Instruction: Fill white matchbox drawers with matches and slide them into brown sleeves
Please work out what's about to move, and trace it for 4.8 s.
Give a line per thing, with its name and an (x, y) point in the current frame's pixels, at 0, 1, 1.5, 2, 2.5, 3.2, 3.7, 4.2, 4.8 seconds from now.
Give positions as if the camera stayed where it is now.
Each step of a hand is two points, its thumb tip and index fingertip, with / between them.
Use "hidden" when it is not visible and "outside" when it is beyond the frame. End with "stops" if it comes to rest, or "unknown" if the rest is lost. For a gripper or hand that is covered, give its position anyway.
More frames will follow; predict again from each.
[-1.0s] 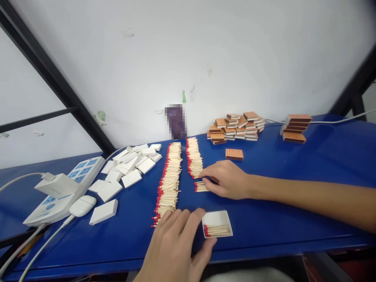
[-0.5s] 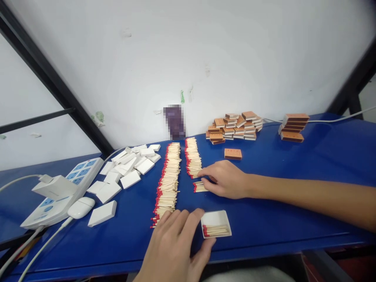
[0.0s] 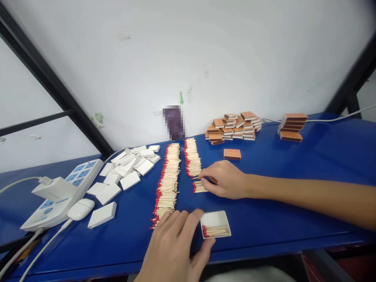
white matchbox drawer: (215, 225) (215, 225) (215, 225) (215, 225) (215, 226) (210, 221) (209, 221) (206, 223) (206, 225)
small bunch of red-tipped matches: (200, 186) (201, 187) (199, 186) (201, 189) (201, 189) (203, 193) (203, 213) (206, 221) (206, 224)
left hand: (209, 233)/(204, 215) (205, 234)/(202, 215) (208, 234)/(204, 216) (208, 234)/(203, 216) (208, 233)/(204, 216) (203, 230)/(200, 214) stops
right hand: (204, 181)/(203, 185) (201, 193)/(200, 182) (204, 195)/(205, 185) (208, 194)/(212, 190) (209, 188)/(211, 195) (212, 193)/(212, 198) (212, 214)/(220, 218) (213, 219)/(229, 221) (218, 218)/(230, 223)

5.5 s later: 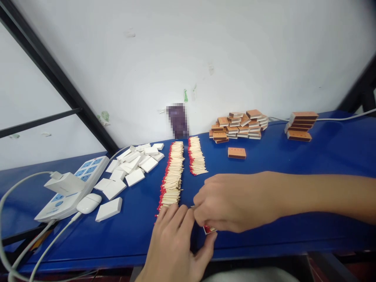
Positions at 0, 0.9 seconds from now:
white matchbox drawer: (210, 227) (221, 232)
left hand: (205, 227)/(201, 227) (212, 243)/(209, 224)
right hand: (212, 222)/(217, 227) (208, 199)/(200, 211)

